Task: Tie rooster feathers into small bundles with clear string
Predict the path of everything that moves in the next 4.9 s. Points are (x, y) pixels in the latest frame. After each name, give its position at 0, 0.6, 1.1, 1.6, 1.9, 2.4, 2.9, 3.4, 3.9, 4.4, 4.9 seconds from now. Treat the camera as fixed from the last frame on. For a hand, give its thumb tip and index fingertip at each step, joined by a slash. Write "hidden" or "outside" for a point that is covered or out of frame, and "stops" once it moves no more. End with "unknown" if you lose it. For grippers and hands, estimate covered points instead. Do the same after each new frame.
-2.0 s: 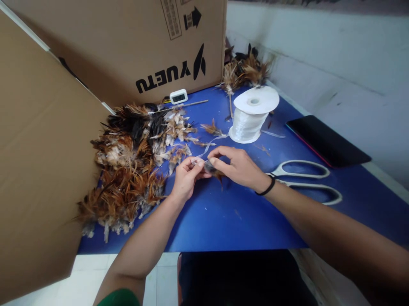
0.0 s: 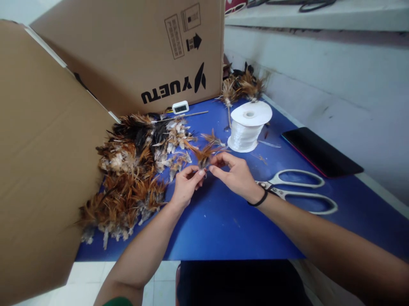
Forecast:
small brown feather bundle: (203, 157) (188, 151) (184, 152) (180, 151) (180, 150) (178, 149) (181, 149) (183, 149) (184, 150) (186, 150) (188, 150)
large white-handled scissors: (272, 186) (272, 186) (272, 186) (272, 193) (252, 224) (228, 209) (221, 198) (217, 194) (219, 195) stops
clear string: (220, 150) (205, 166) (214, 156) (213, 154) stops
left hand: (204, 170)/(203, 174) (195, 165)/(192, 167) (194, 164)/(193, 162) (193, 164)/(190, 164) (193, 165)/(188, 163) (192, 164)/(186, 164) (194, 165)/(190, 167) (195, 165)/(191, 167) (195, 165)/(191, 167) stops
right hand: (211, 167)/(211, 165) (210, 170)/(204, 158) (305, 200)/(282, 185) (298, 212)/(289, 192) (255, 234)/(243, 206) (233, 215)/(223, 211) (222, 204)/(216, 203) (214, 199)/(211, 199) (214, 201)/(213, 201) (212, 202)/(217, 204) (215, 203)/(218, 205)

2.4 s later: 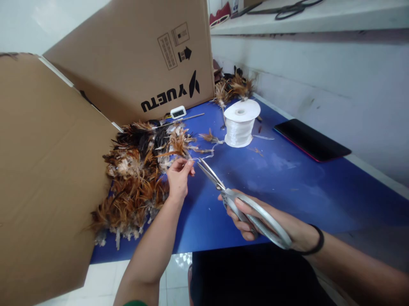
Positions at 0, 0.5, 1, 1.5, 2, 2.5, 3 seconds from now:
small brown feather bundle: (179, 150) (182, 149) (183, 149) (185, 150) (186, 150) (189, 149) (191, 151)
large white-handled scissors: (227, 194) (221, 187) (218, 183) (219, 184) (220, 184) stops
left hand: (193, 161)/(188, 163) (195, 162)/(191, 165) (196, 162)/(192, 165) (196, 162)/(193, 165) (197, 163)/(194, 166) stops
right hand: (233, 201)/(225, 202) (223, 193)/(218, 195) (215, 189)/(214, 191) (215, 191)/(216, 193) (214, 193)/(219, 196) (217, 193)/(220, 197) (221, 188)/(221, 196)

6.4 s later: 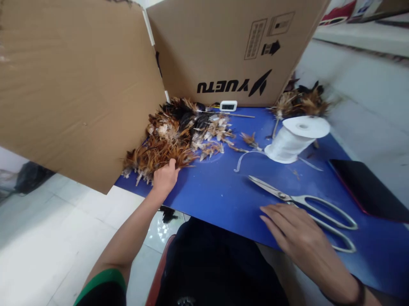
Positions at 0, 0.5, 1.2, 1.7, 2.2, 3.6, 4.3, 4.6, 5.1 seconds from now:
small brown and grey feather tuft: (251, 141) (251, 141) (251, 141) (251, 141) (255, 144) hidden (194, 176) stops
left hand: (178, 169)/(174, 164) (193, 164)/(194, 161) (216, 138)/(216, 133) (234, 140)/(236, 140) (257, 144)/(258, 145) (181, 181)/(183, 184) (177, 133)/(176, 132) (183, 135)/(176, 133) (166, 122)/(169, 123)
right hand: (267, 220)/(261, 211) (250, 202)/(246, 199) stops

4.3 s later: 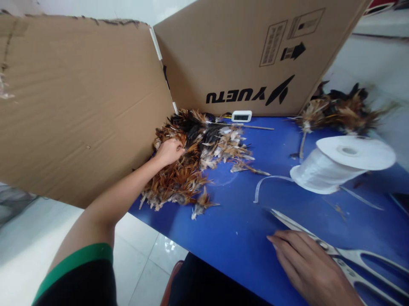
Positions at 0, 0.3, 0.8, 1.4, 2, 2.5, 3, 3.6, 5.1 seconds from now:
left hand: (183, 149)/(182, 148) (190, 150)/(183, 148) (172, 137)/(175, 137) (162, 139)/(165, 139) (175, 145)/(169, 144) (170, 140)/(170, 137) (152, 129)/(150, 125) (182, 141)/(184, 138) (214, 139)/(211, 141)
right hand: (282, 252)/(267, 242) (278, 248)/(267, 240) (278, 248)/(267, 239) (279, 253)/(268, 242) (280, 253)/(266, 244) (280, 253)/(267, 243) (277, 252)/(264, 242) (228, 216)/(227, 218) (225, 215)/(225, 218)

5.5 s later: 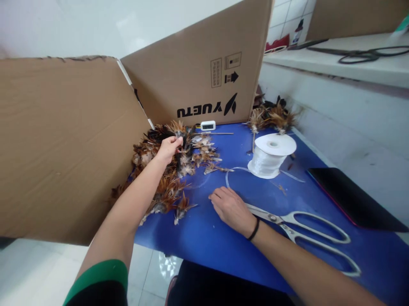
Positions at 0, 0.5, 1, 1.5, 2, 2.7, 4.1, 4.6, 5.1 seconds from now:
bunch of brown and black feathers: (181, 133) (197, 153) (200, 160) (193, 156) (197, 157) (201, 161) (200, 160) (203, 160) (204, 160)
left hand: (185, 138)/(179, 144) (197, 155)/(192, 161) (193, 157)/(192, 162) (189, 159)/(191, 162) (195, 165)/(192, 161) (201, 170)/(200, 172) (198, 170)/(195, 169) (200, 171)/(199, 169) (199, 171)/(202, 171)
right hand: (213, 200)/(211, 203) (199, 164)/(202, 163) (205, 158)/(208, 158) (203, 155)/(203, 152) (196, 164)/(199, 166) (196, 169)/(201, 168) (196, 169)/(200, 170) (200, 169)/(201, 170) (200, 168)/(203, 171)

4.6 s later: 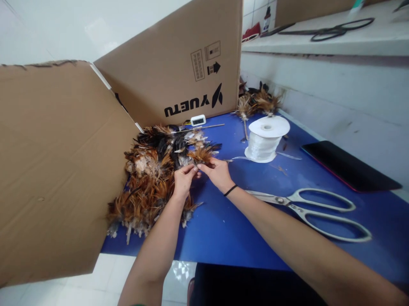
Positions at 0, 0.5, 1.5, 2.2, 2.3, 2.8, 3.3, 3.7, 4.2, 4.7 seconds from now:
bunch of brown and black feathers: (201, 156) (202, 156) (201, 156) (200, 155) (202, 157) (210, 161) (212, 164) (204, 157) stops
left hand: (200, 167)/(198, 166) (199, 168)/(201, 167) (198, 165)/(198, 170) (197, 163)/(197, 168) (198, 164)/(198, 170) (201, 170)/(203, 168) (200, 171)/(204, 168) (199, 166)/(200, 173) (202, 168)/(202, 177) (202, 170)/(201, 178)
right hand: (199, 165)/(201, 166) (199, 165)/(202, 167) (201, 169)/(203, 165) (204, 170)/(204, 169) (203, 170)/(205, 167) (206, 167)/(209, 163) (204, 166)/(209, 163) (202, 171)/(205, 168) (204, 168)/(206, 172) (201, 171)/(204, 172)

